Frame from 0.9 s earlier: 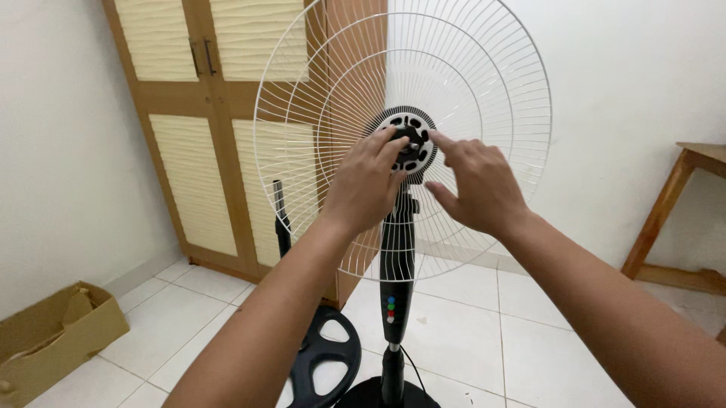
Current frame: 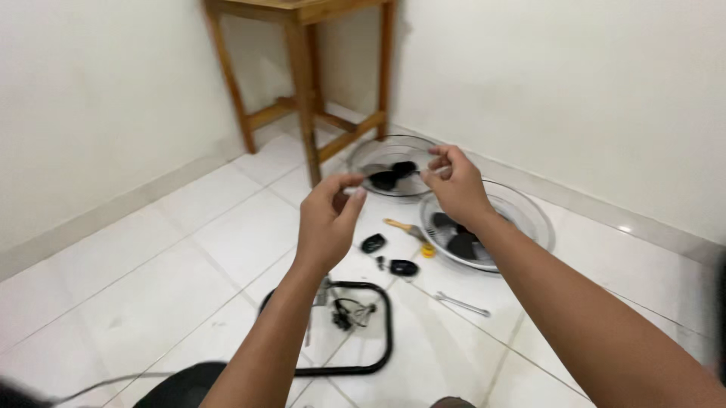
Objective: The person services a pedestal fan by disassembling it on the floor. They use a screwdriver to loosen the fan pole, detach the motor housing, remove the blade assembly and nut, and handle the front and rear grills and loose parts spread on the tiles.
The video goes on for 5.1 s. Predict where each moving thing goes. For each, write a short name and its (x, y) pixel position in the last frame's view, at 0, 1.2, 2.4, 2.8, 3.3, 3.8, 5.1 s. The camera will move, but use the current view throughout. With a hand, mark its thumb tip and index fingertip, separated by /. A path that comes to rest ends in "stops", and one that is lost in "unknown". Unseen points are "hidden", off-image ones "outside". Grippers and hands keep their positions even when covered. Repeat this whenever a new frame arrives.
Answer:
black five-blade fan propeller: (465, 232) (475, 230) (449, 211) (334, 223) (260, 281) (122, 280) outside
left hand: (358, 188)/(356, 175) (383, 287)/(370, 281) (357, 293)/(355, 287) (295, 290)/(286, 286) (259, 303)/(266, 305) (126, 320)/(102, 344) unknown
right hand: (420, 167)/(427, 145) (482, 259)/(489, 246) (445, 229)/(444, 224) (357, 225)/(353, 232) (290, 254)/(279, 252) (211, 293)/(198, 251) outside

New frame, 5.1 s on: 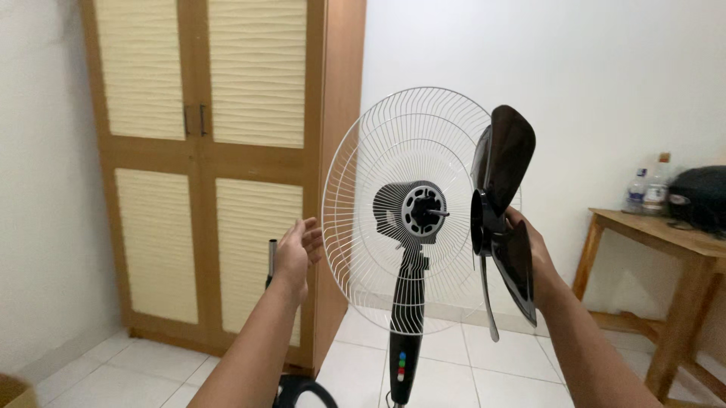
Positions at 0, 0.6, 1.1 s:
black five-blade fan propeller: (488, 223) (503, 226) (490, 219)
left hand: (301, 219)/(318, 217) (418, 198)/(418, 177) (420, 201)/(417, 184)
right hand: (498, 222)/(495, 209) (506, 225)/(503, 223) (481, 235)/(509, 201)

